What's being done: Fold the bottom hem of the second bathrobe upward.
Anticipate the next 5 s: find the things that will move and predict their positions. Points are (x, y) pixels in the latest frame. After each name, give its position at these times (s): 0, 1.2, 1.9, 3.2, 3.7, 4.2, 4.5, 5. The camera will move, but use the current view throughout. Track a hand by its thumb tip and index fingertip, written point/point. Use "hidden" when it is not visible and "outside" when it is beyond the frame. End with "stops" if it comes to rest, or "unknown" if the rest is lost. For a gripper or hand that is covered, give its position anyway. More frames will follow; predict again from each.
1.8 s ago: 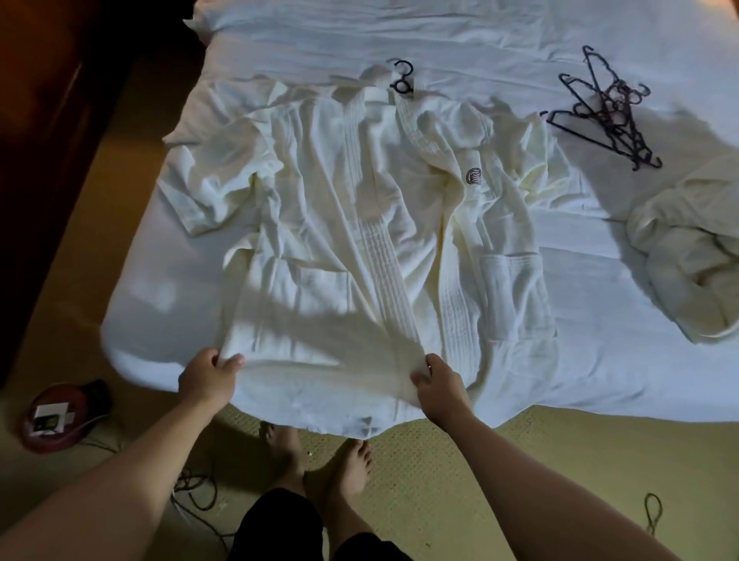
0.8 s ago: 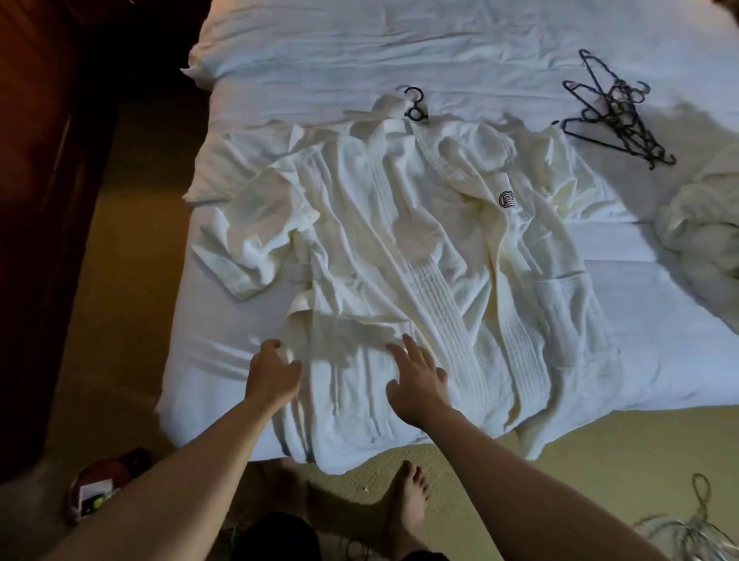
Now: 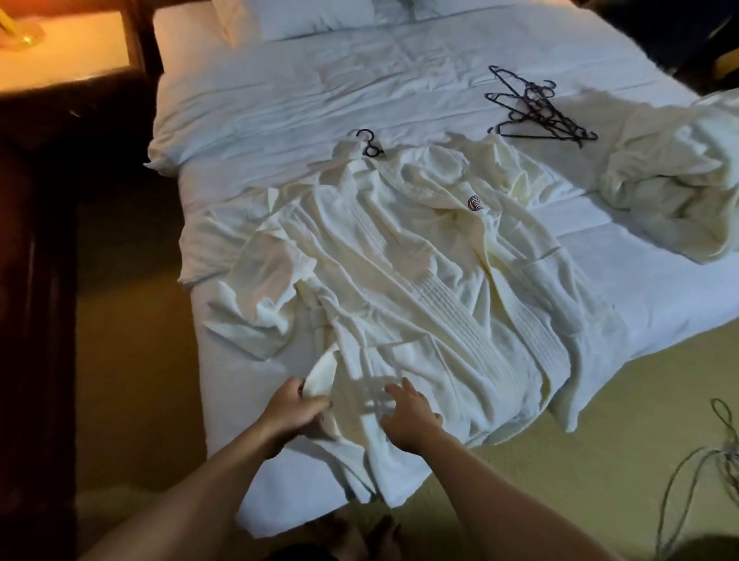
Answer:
white bathrobe with red logo: (427, 295) (375, 261) (358, 247) (344, 220) (347, 218) (348, 215) (369, 233) (383, 234)
left hand: (327, 400)/(320, 397) (235, 343)/(227, 335) (235, 247)/(230, 245) (200, 229)/(217, 229) (207, 200)/(201, 198) (269, 188)/(278, 187) (310, 195)/(308, 199) (327, 172)/(321, 182)
right hand: (386, 414)/(385, 385) (294, 358)/(315, 347) (264, 286)/(282, 288) (200, 244)/(212, 249) (196, 245)/(209, 259) (228, 238)/(258, 246) (266, 222)/(291, 220) (286, 231)/(318, 232)

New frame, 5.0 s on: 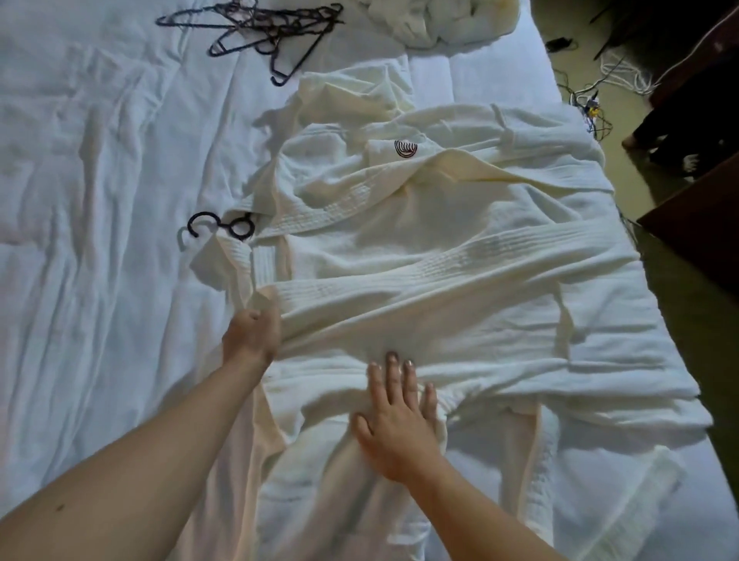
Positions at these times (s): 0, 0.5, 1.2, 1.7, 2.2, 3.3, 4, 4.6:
white bathrobe with red logo: (445, 266) (443, 258) (445, 250) (438, 242) (438, 252) (435, 255) (437, 243) (439, 246)
left hand: (274, 307)/(272, 326) (251, 236)/(242, 247) (288, 358)/(273, 366) (287, 543)/(267, 528) outside (262, 541)/(255, 551) (285, 360)/(270, 359) (271, 261)/(258, 274)
right hand: (360, 413)/(377, 360) (320, 429)/(351, 383) (347, 430)/(342, 412) (398, 554)/outside outside outside (362, 463)/(369, 421) (351, 360)/(362, 321)

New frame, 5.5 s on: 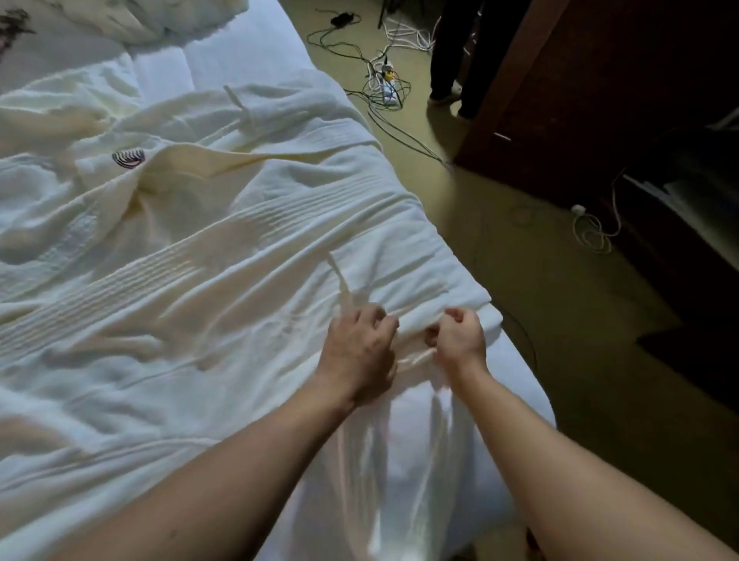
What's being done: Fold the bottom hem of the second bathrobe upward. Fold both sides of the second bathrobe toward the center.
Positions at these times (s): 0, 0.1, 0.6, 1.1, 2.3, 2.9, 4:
white bathrobe with red logo: (173, 266) (187, 263) (217, 253) (242, 243) (236, 235) stops
left hand: (384, 358)/(386, 335) (388, 342)/(393, 324) (396, 314)/(412, 303) (436, 314)/(476, 282) (334, 213)/(337, 186) (447, 247)/(432, 230) (352, 160)/(345, 153)
right hand: (444, 322)/(442, 314) (455, 319)/(448, 310) (496, 267)/(492, 263) (534, 275)/(527, 268) (435, 248)/(433, 234) (532, 241)/(519, 237) (426, 163)/(409, 160)

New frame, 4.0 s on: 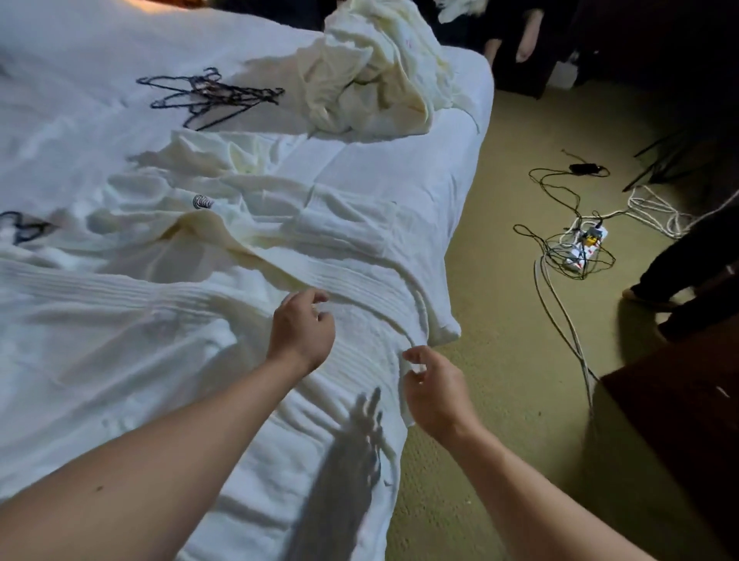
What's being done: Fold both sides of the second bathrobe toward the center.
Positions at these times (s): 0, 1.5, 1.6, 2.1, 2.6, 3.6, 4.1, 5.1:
white bathrobe with red logo: (202, 307) (248, 333) (252, 331) (258, 300) (229, 267) (260, 250) (235, 256) (249, 197)
left hand: (319, 314)/(327, 302) (316, 337)/(318, 353) (326, 328)/(312, 346) (324, 278)/(301, 253) (326, 186)/(288, 195) (319, 197)/(296, 194) (266, 157)/(247, 165) (275, 146)/(270, 138)
right hand: (413, 375)/(402, 356) (418, 382)/(385, 351) (419, 390)/(386, 351) (385, 236)/(368, 225) (364, 207)/(358, 223) (352, 143)/(347, 146) unknown

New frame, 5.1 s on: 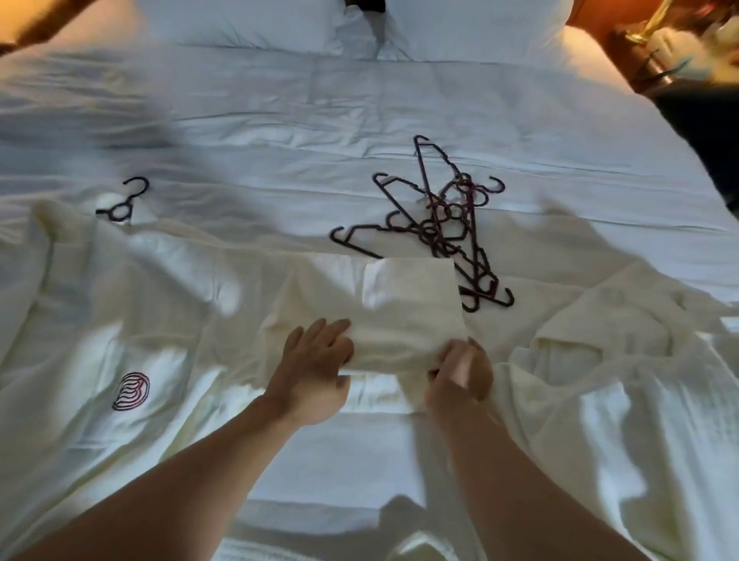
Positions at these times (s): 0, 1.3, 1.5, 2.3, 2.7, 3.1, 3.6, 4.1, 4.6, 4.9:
white bathrobe with red logo: (69, 474) outside outside (5, 452) outside (24, 396) (82, 380) (121, 409) (26, 381) (34, 384)
left hand: (335, 382)/(341, 367) (92, 357)/(94, 360) (35, 346)/(37, 349) (78, 311)/(84, 316) (68, 280)/(79, 275) (35, 241)/(40, 215) (75, 222)/(58, 222) (60, 207)/(62, 219) outside outside
right hand: (442, 355)/(447, 338) (213, 362)/(213, 321) (124, 357)/(141, 323) (119, 357)/(144, 329) (123, 291)/(134, 280) (124, 237)/(133, 226) (166, 224)/(181, 228) (184, 238)/(210, 236) outside outside/(9, 232)

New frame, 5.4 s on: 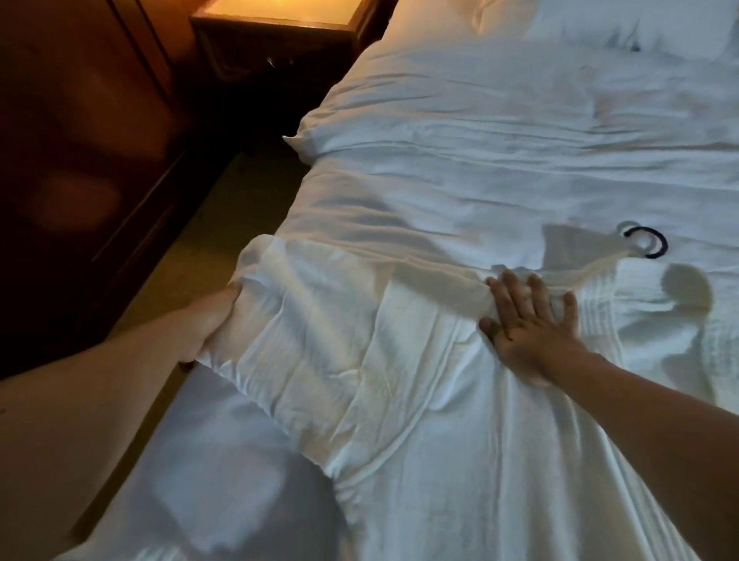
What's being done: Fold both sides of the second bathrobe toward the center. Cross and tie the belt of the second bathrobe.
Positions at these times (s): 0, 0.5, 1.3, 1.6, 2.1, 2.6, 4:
white bathrobe with red logo: (600, 509) outside outside outside outside outside outside
left hand: (247, 276)/(231, 300) (214, 284)/(186, 288) (539, 443)/(519, 392) outside outside outside unknown
right hand: (482, 317)/(491, 280) (484, 316)/(493, 279) outside outside outside outside unknown

